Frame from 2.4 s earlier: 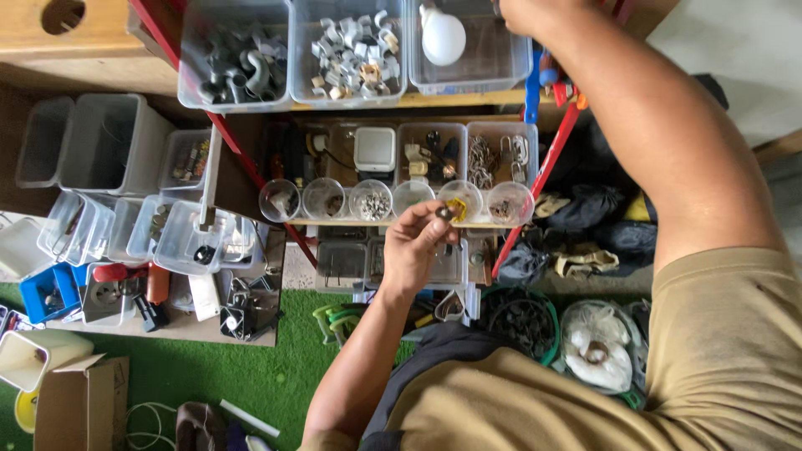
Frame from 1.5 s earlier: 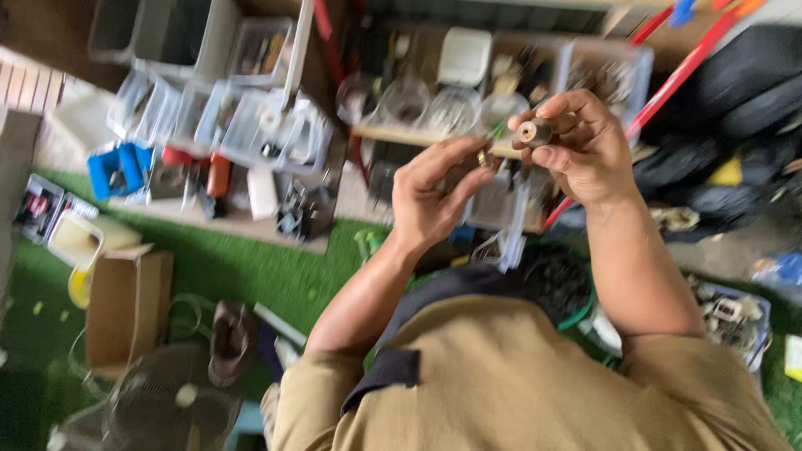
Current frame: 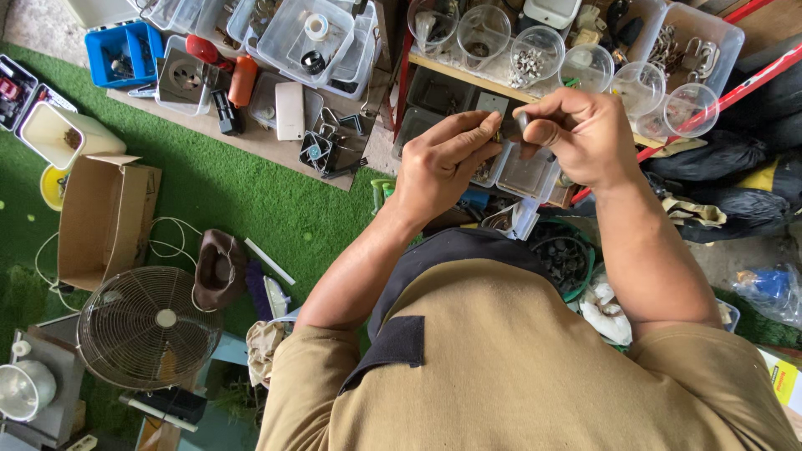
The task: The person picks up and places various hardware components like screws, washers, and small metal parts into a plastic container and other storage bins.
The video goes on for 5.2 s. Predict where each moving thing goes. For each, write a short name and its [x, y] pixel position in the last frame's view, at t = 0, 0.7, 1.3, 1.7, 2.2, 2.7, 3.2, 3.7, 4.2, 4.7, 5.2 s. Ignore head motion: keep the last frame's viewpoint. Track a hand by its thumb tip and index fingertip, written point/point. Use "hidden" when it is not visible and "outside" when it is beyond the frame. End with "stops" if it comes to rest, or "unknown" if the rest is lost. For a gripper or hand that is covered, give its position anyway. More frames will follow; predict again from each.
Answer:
small brass-tipped metal fitting: [499, 133] [491, 133] [488, 132] [489, 133] [485, 133] [483, 139] [487, 142] [478, 136] [478, 138] [474, 132] [471, 129]
dark cylindrical metal knob: [520, 125] [505, 131] [505, 131] [503, 131] [501, 128] [494, 138] [493, 135] [487, 136] [485, 136] [483, 131] [477, 122]
left hand: [497, 148]/[499, 116] [490, 140]/[488, 113] [488, 146]/[485, 117] [485, 143]/[488, 117] [483, 142]/[485, 116] [480, 149]/[482, 124] [481, 152]/[483, 126] [476, 146]/[473, 128] [476, 149]/[474, 123] [472, 137]/[476, 127] [472, 136]/[472, 122]
right hand: [531, 131]/[525, 118] [511, 120]/[514, 143] [517, 129]/[502, 120] [515, 111]/[497, 116] [506, 132]/[488, 116] [495, 128]/[496, 145] [494, 122]/[496, 162] [489, 128]/[490, 150] [487, 124]/[489, 161] [486, 124]/[496, 141] [483, 118]/[484, 138]

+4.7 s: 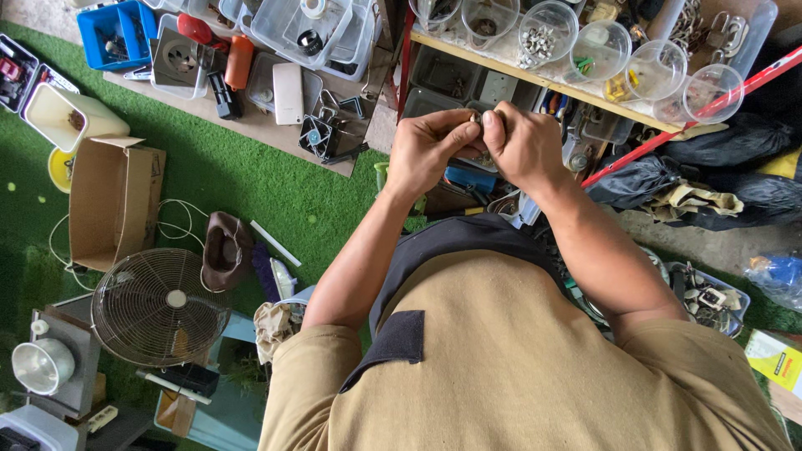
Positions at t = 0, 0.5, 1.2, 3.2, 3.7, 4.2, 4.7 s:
small brass-tipped metal fitting: [475, 119] [472, 117] hidden hidden [519, 130] [543, 113] [685, 64]
left hand: [473, 125]/[478, 114] [473, 124]/[473, 108] [549, 124]/[542, 115] [595, 84]/[597, 73] [518, 131]/[511, 123] [523, 127]/[518, 125] [609, 136]/[606, 115]
right hand: [488, 110]/[499, 129] [485, 104]/[486, 125] [557, 115]/[549, 135] outside [520, 141]/[511, 121] [541, 124]/[543, 102] [688, 73]/[698, 47]

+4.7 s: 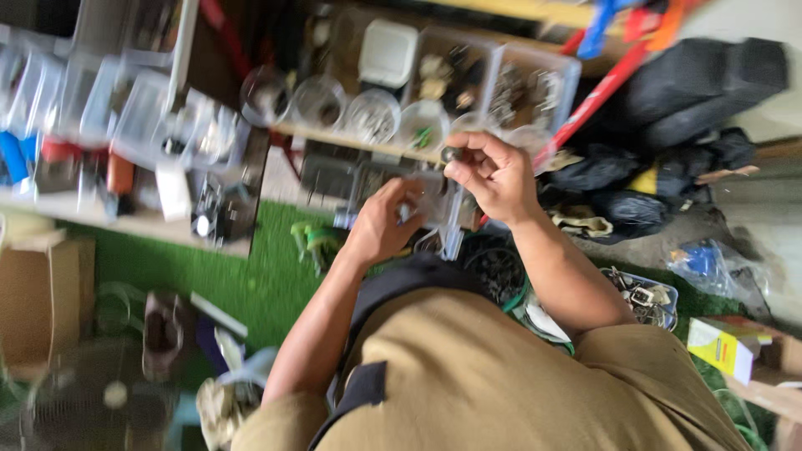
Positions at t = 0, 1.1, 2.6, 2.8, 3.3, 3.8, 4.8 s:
clear square plastic container: [157, 119] hidden [154, 162] [166, 171] [192, 180] [227, 185] [343, 170]
black round plastic fitting: [173, 147] hidden [171, 191] [175, 201] [227, 201] [252, 214] [480, 106]
left hand: [421, 214]/[416, 195] [371, 229]/[366, 213] [157, 197]/[174, 190] [169, 205]/[184, 198] [188, 211]/[203, 202] [216, 213]/[230, 203] [305, 205]/[316, 198]
right hand: [455, 163]/[456, 141] [438, 147]/[447, 146] [172, 209]/[162, 175] [181, 216]/[161, 184] [224, 213]/[235, 187] [246, 230]/[265, 203] [473, 125]/[491, 93]

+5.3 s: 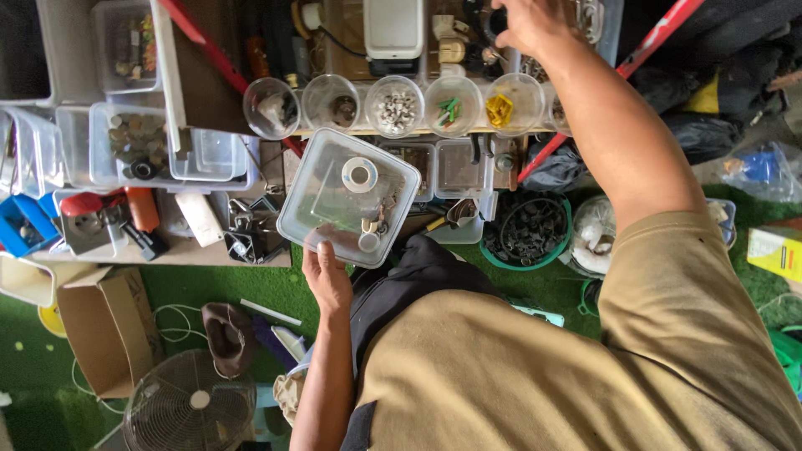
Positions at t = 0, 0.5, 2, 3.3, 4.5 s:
clear square plastic container: [348, 198] [364, 191] [321, 281] [470, 235] [782, 425]
white thread tape spool: [360, 174] [360, 174] [413, 217] [458, 233] [630, 374]
left hand: [322, 242]/[329, 226] [337, 241]/[335, 225] [290, 314]/[302, 289] [431, 248]/[431, 235] [788, 404]/[767, 394]

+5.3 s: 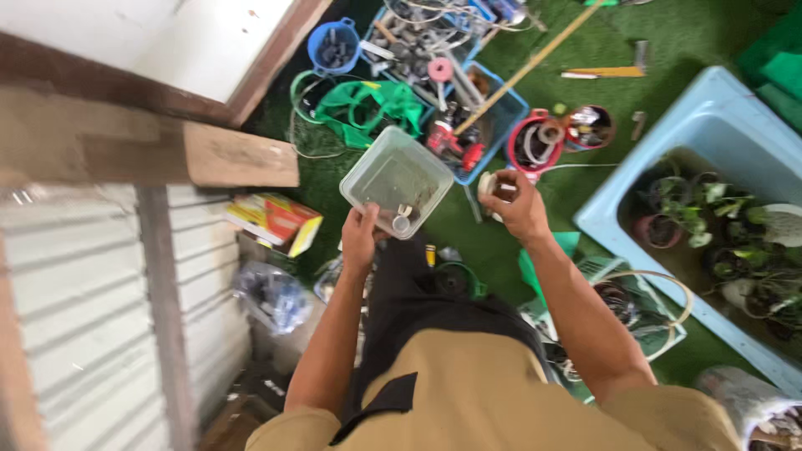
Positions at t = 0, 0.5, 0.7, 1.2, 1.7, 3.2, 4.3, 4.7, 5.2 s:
clear square plastic container: [396, 182] [345, 93] [354, 99] [388, 120] [389, 52] [560, 414] outside outside outside
white thread tape spool: [487, 188] [446, 95] [445, 82] [433, 71] hidden hidden hidden hidden hidden
small white plastic clip: [405, 210] [405, 210] [405, 210] [405, 210] [405, 210] outside outside outside outside
left hand: [371, 203]/[377, 200] [318, 113]/[325, 113] [332, 113]/[338, 113] [368, 128]/[370, 133] [360, 68]/[361, 66] [561, 384]/[560, 371] outside outside outside
right hand: [485, 195]/[497, 171] [438, 100]/[458, 80] [438, 88]/[458, 77] [430, 85]/[443, 67] [469, 89]/[474, 87] outside outside outside outside

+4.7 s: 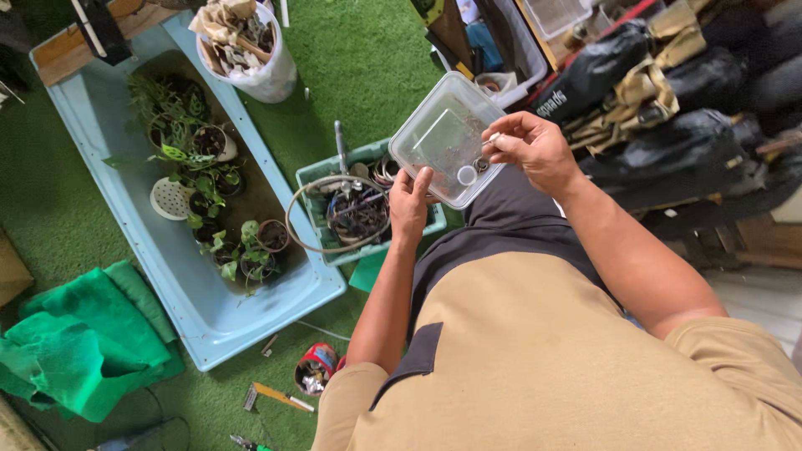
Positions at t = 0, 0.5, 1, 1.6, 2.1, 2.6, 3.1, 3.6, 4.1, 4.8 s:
clear square plastic container: [451, 139] outside outside outside outside outside outside outside outside outside
small white plastic clip: [495, 139] [447, 61] outside outside outside hidden hidden hidden hidden hidden
small keys on a ring: [481, 163] [481, 163] [481, 163] [481, 163] [481, 163] [500, 97] outside outside outside outside
left hand: [426, 170]/[428, 164] outside outside outside outside outside outside outside outside outside
right hand: [500, 138]/[493, 130] outside outside outside outside outside outside outside outside outside

